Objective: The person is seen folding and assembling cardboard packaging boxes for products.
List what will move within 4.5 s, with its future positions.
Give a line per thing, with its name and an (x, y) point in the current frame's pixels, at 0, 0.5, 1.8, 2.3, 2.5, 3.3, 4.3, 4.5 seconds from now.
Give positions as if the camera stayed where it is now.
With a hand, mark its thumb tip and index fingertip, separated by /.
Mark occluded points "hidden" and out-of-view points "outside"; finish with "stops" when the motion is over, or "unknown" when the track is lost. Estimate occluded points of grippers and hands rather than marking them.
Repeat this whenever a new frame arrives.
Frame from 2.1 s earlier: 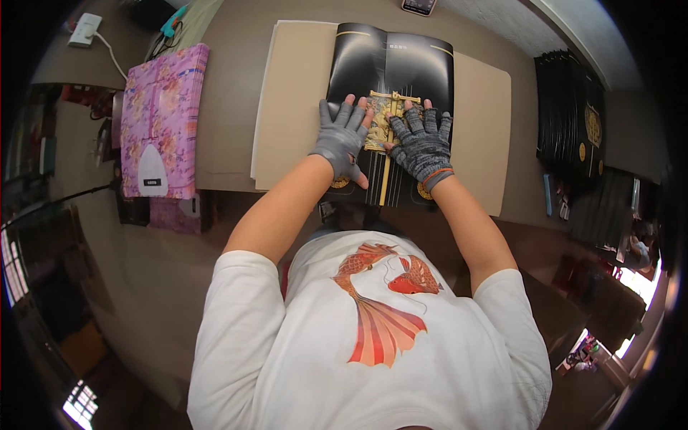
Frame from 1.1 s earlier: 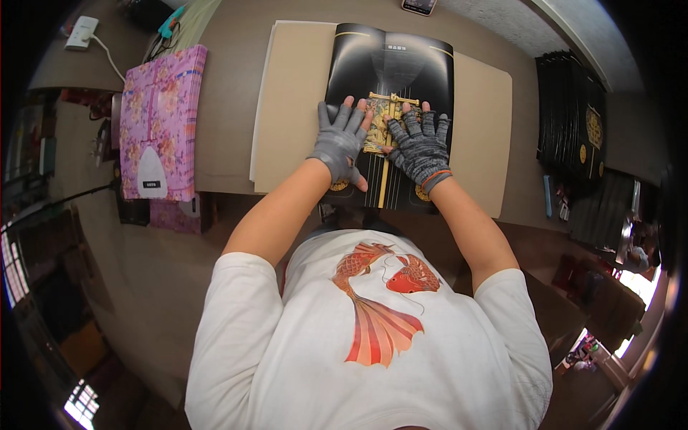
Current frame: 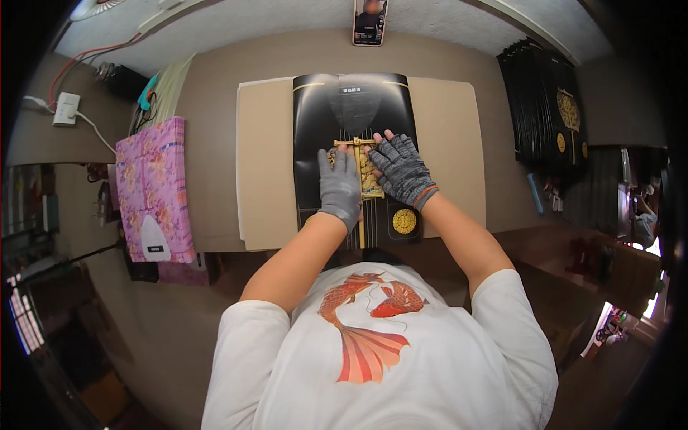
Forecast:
left hand: (357, 218)/(351, 168) (357, 205)/(352, 178) (346, 180)/(341, 137) (330, 101)/(325, 69) (328, 96)/(319, 66) (341, 247)/(337, 222) (345, 254)/(342, 222) (345, 259)/(343, 224)
right hand: (374, 172)/(369, 146) (384, 72)/(386, 50) (356, 187)/(359, 166) (357, 192)/(359, 174) (356, 193)/(358, 175) (344, 192)/(349, 170) (352, 211)/(367, 209) (352, 213)/(365, 211)

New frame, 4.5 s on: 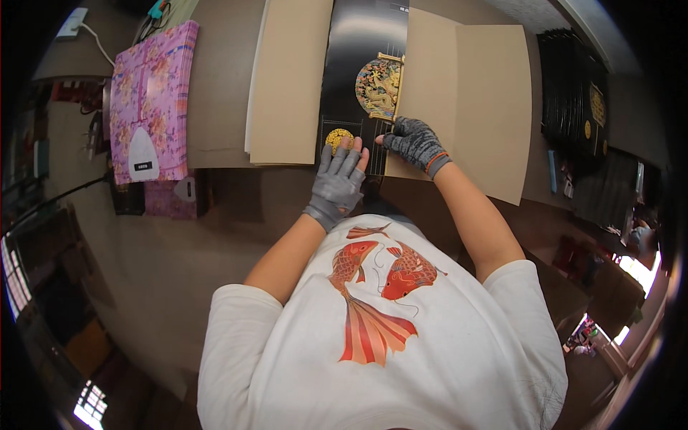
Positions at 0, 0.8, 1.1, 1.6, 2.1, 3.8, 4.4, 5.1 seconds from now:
black and gold folded cardboard sheet: (398, 91) (382, 64) (378, 68) (393, 55) (412, 89) hidden (398, 73) (400, 67)
left hand: (359, 190)/(366, 150) (364, 190)/(374, 163) (373, 193)/(377, 161) (373, 177)/(370, 152) (387, 97)/(384, 64) unknown
right hand: (376, 140)/(389, 141) (298, 139)/(275, 128) (302, 2)/outside (299, 47)/(303, 20) (516, 132)/(527, 123) unknown

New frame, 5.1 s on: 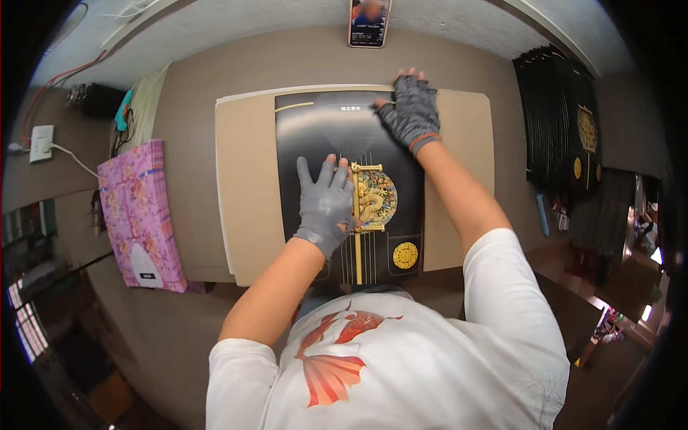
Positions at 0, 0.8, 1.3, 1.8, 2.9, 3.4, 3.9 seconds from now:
black and gold folded cardboard sheet: (353, 185) (361, 188) (357, 195) (398, 183) (586, 134) stops
left hand: (357, 223)/(346, 170) (354, 210)/(347, 158) (329, 283)/(308, 251) (350, 252)/(334, 220) (344, 226)/(346, 218) (355, 227)/(358, 219) (125, 227)/(132, 211)
right hand: (376, 101)/(403, 69) (388, 282)/(403, 247) (407, 261)/(429, 237) (418, 235)/(413, 241) (415, 215)/(409, 207) (394, 221)/(391, 210) (373, 229)/(373, 190)

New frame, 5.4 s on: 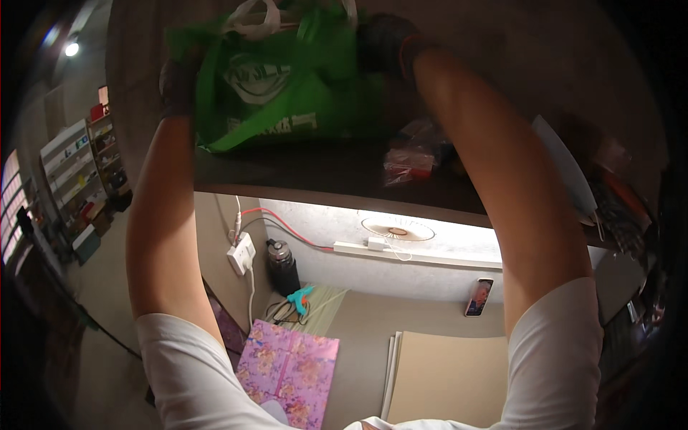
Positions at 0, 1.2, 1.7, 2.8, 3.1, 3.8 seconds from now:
green tote bag: (279, 81) (310, 385) (373, 386) (359, 390) (366, 388) (368, 391)
white plastic bag with red print: hidden (380, 375) (380, 375) (380, 375) (368, 385) (366, 380)
left hand: (198, 47)/(196, 46) (229, 416)/(215, 401) outside (328, 411)/(326, 400) outside/(356, 398) (381, 371)/(389, 362)
right hand: (364, 57)/(360, 54) (374, 330)/(361, 317) (394, 324)/(391, 312) (407, 381)/(401, 346) (390, 389)/(393, 360) (387, 388)/(382, 369)

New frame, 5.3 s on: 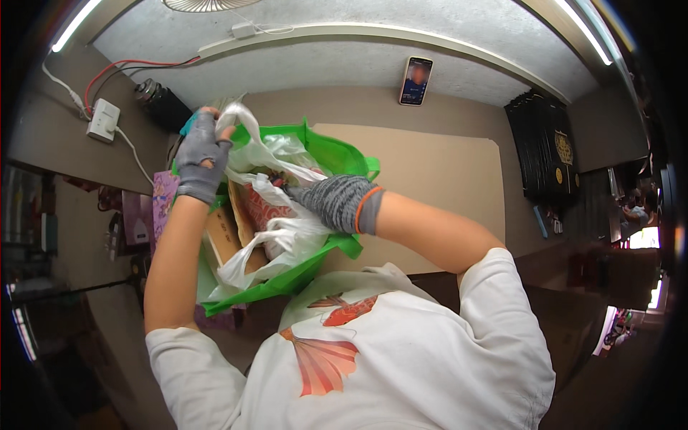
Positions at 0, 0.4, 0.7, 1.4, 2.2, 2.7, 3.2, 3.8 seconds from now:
white plastic bag with red print: (271, 193) (293, 201) (284, 217) (302, 214) (309, 216) (311, 213) (311, 213) (290, 197)
small round container with shiny lid: hidden hidden hidden (293, 184) hidden hidden (284, 157) (424, 163)
left hand: (234, 127)/(215, 111) (298, 195)/(295, 185) (259, 240)/(255, 229) (303, 295)/(298, 265) (286, 286)/(275, 262) (308, 293)/(314, 265) (300, 310)/(313, 275) (259, 318)/(279, 262)
right hand: (299, 203)/(290, 192) (298, 266)/(287, 258) (318, 222)/(296, 203) (273, 165)/(249, 140) (288, 183)/(256, 169) (311, 197)/(294, 184) (292, 181)/(280, 163) (424, 157)/(420, 141)

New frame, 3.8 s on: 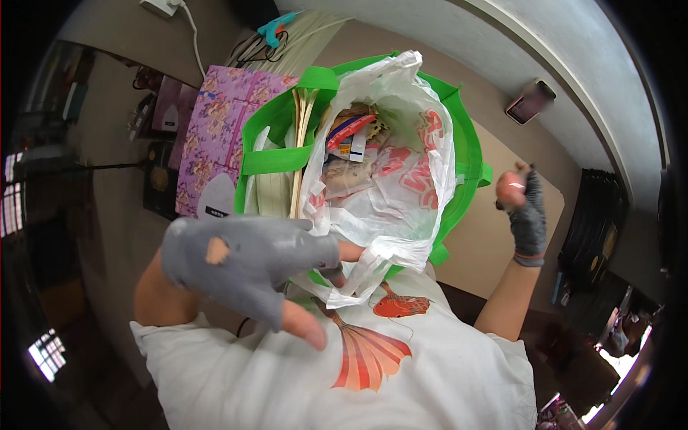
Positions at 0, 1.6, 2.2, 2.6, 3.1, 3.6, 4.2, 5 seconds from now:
white plastic bag with red print: (382, 177) (382, 177) (391, 183) (394, 177) (396, 174) (385, 174) (380, 169) (353, 153)
small round container with shiny lid: (512, 190) hidden hidden hidden hidden hidden (485, 197) (485, 197)
left hand: (322, 330)/(363, 261) (360, 270)/(380, 186) (337, 203)/(352, 182) (372, 97)/(365, 90) (335, 117)/(364, 109) (340, 142)/(360, 132) (322, 142)/(324, 137) (356, 214)/(361, 207)
right hand: (517, 187)/(516, 166) (493, 178)/(491, 167) (384, 94)/(380, 62) (384, 76)/(390, 53) (388, 136)/(376, 125) (372, 133)/(362, 116) (372, 137)/(357, 125) (356, 174)/(340, 161)

